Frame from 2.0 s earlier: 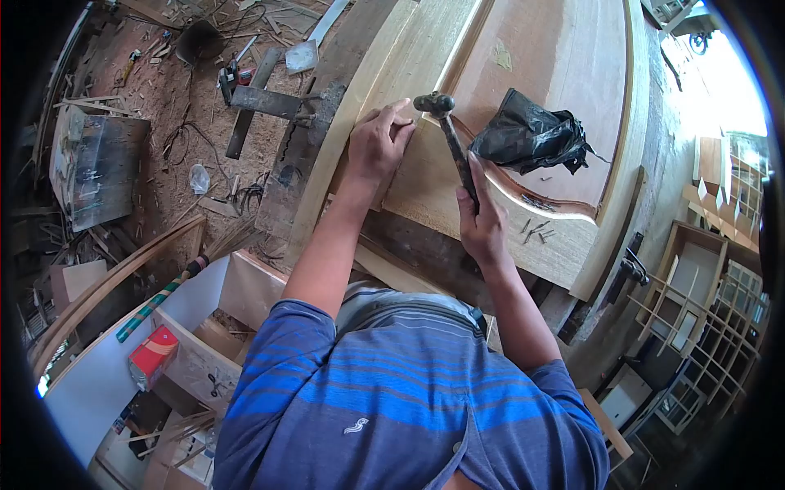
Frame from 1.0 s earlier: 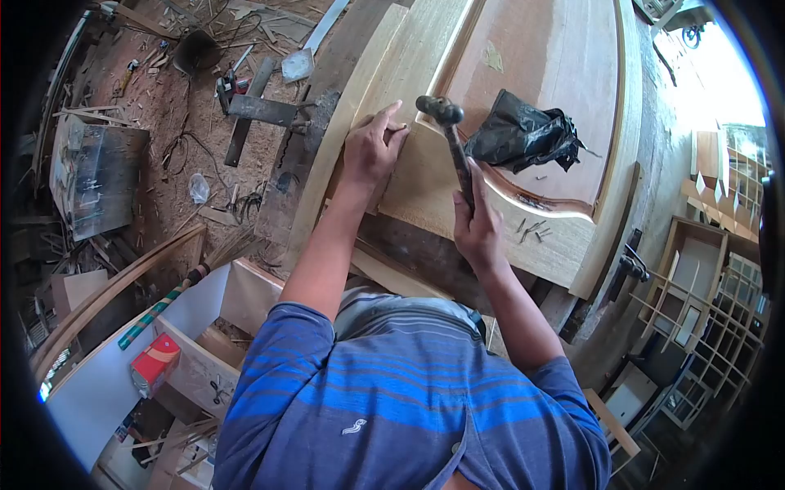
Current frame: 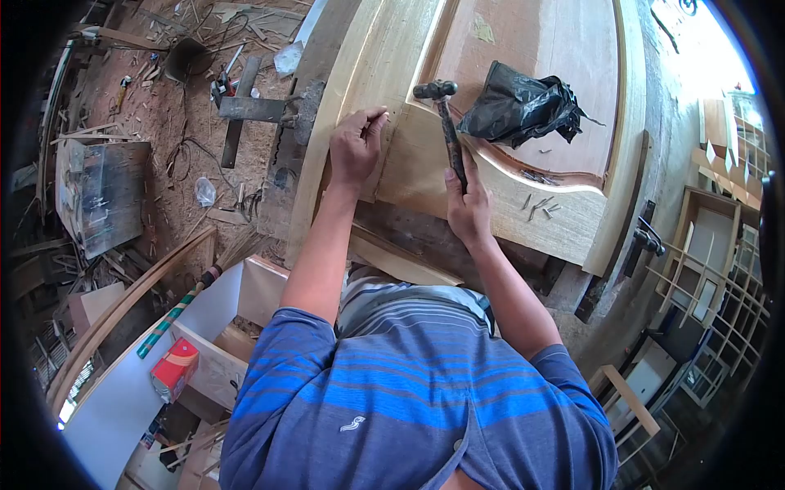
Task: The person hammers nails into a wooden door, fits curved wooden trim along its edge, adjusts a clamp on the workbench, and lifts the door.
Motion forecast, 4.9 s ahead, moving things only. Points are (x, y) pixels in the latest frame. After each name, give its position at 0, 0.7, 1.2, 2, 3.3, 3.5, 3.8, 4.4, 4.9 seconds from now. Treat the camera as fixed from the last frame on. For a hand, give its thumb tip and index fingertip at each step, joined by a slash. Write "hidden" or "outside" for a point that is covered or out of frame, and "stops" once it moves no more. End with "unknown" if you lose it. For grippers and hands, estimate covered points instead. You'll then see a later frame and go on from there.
ball-peen hammer with dark handle: (450, 131) (426, 136) (451, 151) (447, 150) (421, 165) (420, 158) (442, 156) (428, 162) (420, 159)
left hand: (383, 116)/(381, 110) (388, 125)/(383, 108) (387, 128)/(375, 103) (376, 121)/(368, 116) (386, 144)/(374, 113) (386, 143)/(371, 113) (387, 142)/(380, 124) (382, 140)/(383, 131) (384, 141)/(376, 112)
right hand: (449, 171)/(463, 142) (442, 179)/(449, 145) (450, 190)/(456, 150) (452, 194)/(463, 165) (437, 210)/(440, 172) (442, 208)/(446, 169) (453, 204)/(463, 167) (442, 205)/(448, 170) (442, 204)/(443, 164)

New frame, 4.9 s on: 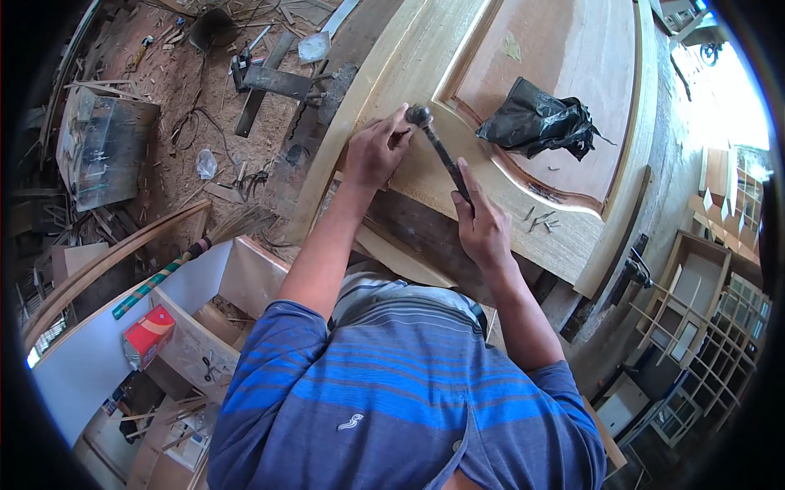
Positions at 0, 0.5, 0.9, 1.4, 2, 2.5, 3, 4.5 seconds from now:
ball-peen hammer with dark handle: (442, 152) (456, 161) (442, 154) (462, 158) (447, 144) (454, 154) (455, 155) (435, 165)
left hand: (407, 132)/(406, 103) (406, 135)/(403, 102) (409, 135)/(409, 107) (407, 129)/(410, 119) (409, 132)/(407, 99) (407, 133)/(405, 100) (409, 135)/(412, 115) (401, 142)/(396, 133)
right hand: (455, 199)/(464, 160) (461, 201)/(474, 165) (458, 200)/(464, 163) (467, 205)/(480, 171) (458, 195)/(468, 155) (458, 201)/(467, 164) (464, 201)/(475, 165) (449, 206)/(455, 172)

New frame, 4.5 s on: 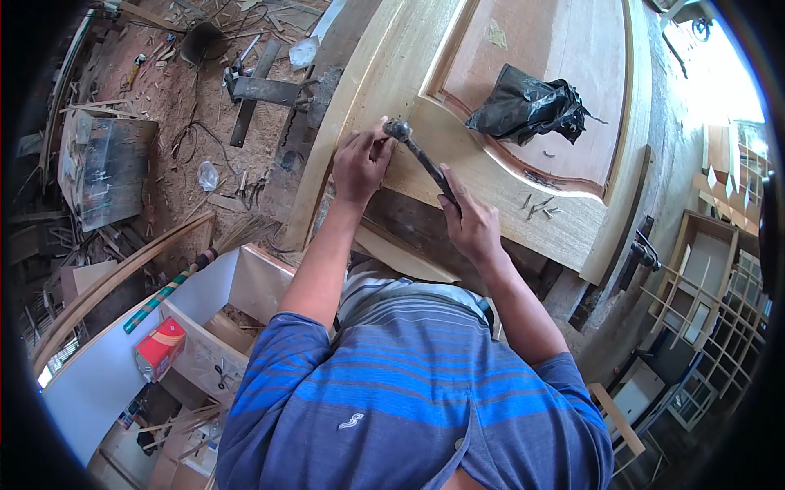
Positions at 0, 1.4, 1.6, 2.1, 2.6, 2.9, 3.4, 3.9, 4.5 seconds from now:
ball-peen hammer with dark handle: (424, 159) (428, 154) (428, 160) (448, 163) (441, 168) (435, 168) (422, 172) stops
left hand: (390, 139)/(383, 131) (391, 141)/(386, 115) (391, 142)/(385, 117) (388, 141)/(388, 136) (385, 147)/(382, 137) (385, 147)/(383, 137) (387, 152)/(382, 147) (388, 152)/(384, 127) (389, 152)/(385, 127)
right hand: (441, 200)/(445, 165) (445, 195)/(447, 159) (444, 199)/(446, 164) (457, 208)/(467, 175) (451, 211)/(460, 179) (448, 212)/(455, 180) (440, 212)/(444, 177) stops

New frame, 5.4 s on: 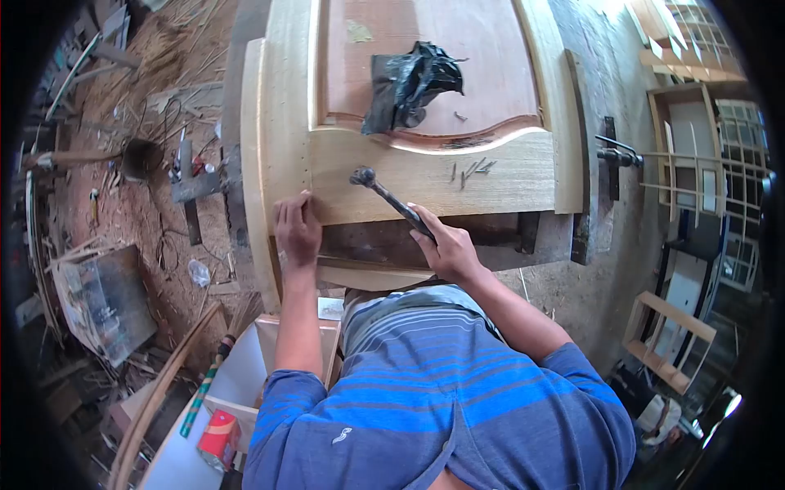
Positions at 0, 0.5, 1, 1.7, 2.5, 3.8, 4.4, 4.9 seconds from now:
ball-peen hammer with dark handle: (391, 200) (471, 198) (556, 192) (595, 182) (596, 172) (600, 165) (581, 168) (577, 166)
left hand: (311, 197)/(305, 193) (367, 180)/(367, 167) (463, 174)/(455, 175) (561, 147)/(561, 142) (568, 149)/(570, 135) (555, 145)/(564, 130) stops
right hand: (414, 234)/(414, 202) (483, 235)/(491, 208) (561, 225)/(568, 203) (591, 216)/(600, 196) (594, 207)/(606, 184) (594, 203)/(610, 178) (583, 209)/(590, 184) (578, 206)/(585, 180)

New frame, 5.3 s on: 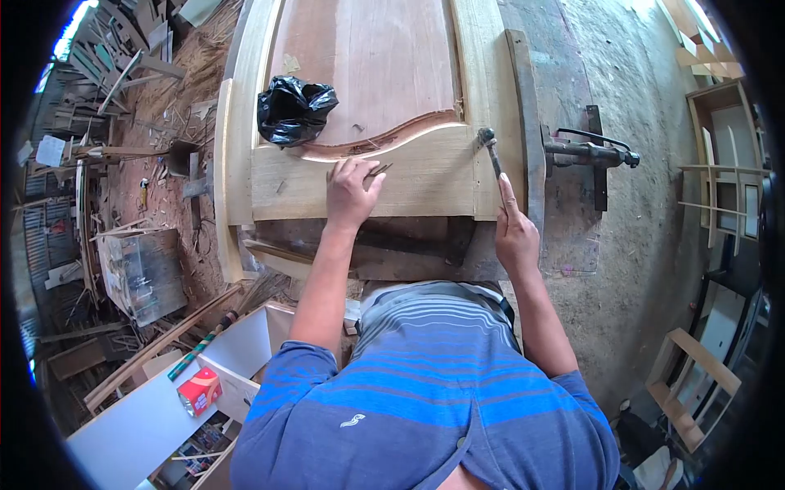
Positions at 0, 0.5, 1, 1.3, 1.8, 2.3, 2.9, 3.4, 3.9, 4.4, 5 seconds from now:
ball-peen hammer with dark handle: (495, 162) (496, 164) (502, 167) (516, 186) (517, 184) (516, 184) (520, 188) (503, 194) (525, 200) (496, 195) (490, 195)
left hand: (379, 174)/(376, 166) (386, 166)/(383, 164) (385, 160)/(382, 154) (437, 156)/(440, 150) (484, 160)/(484, 153) (485, 170)/(489, 160) (485, 172)/(486, 151) (473, 167)/(482, 138) (457, 160)/(471, 139) stops
right hand: (501, 212)/(505, 176) (500, 213)/(506, 177) (502, 214)/(512, 179) (510, 232)/(528, 197) (510, 229)/(530, 195) (509, 228)/(528, 195) (517, 238)/(532, 206) (510, 246)/(515, 212) (512, 243)/(526, 213) (500, 245)/(506, 211) (503, 247)/(502, 211)

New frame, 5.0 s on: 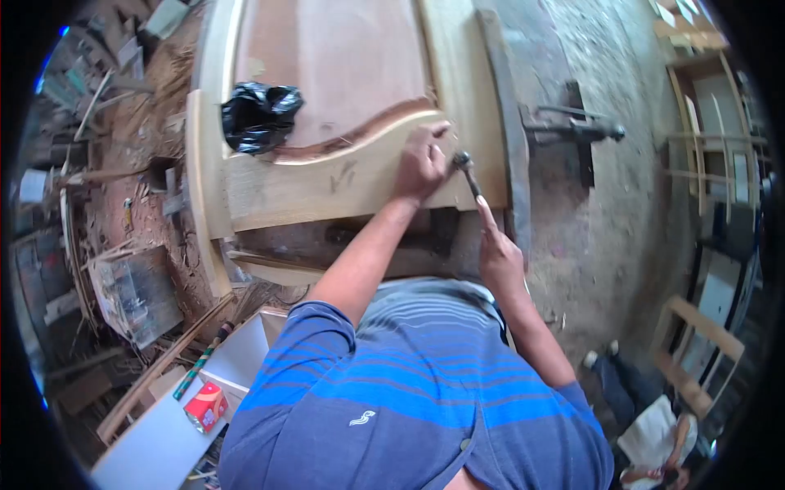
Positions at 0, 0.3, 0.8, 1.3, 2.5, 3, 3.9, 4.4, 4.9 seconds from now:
ball-peen hammer with dark handle: (471, 183) (475, 183) (485, 166) (501, 164) (495, 162) (480, 166) (494, 170) (480, 160) (473, 162)
left hand: (434, 146)/(444, 125) (358, 165)/(355, 158) (361, 153)/(356, 152) (457, 135)/(454, 129) (459, 145)/(456, 122) (442, 135)/(448, 115) (441, 134)/(446, 119) (428, 132)/(434, 115) (420, 139)/(424, 129)
right hand: (489, 236)/(485, 199) (484, 237)/(487, 200) (488, 221)/(494, 184) (495, 216)/(510, 179) (499, 218)/(507, 181) (488, 218)/(495, 181) (489, 221)/(495, 185) (487, 216)/(492, 178) (482, 218)/(480, 180)

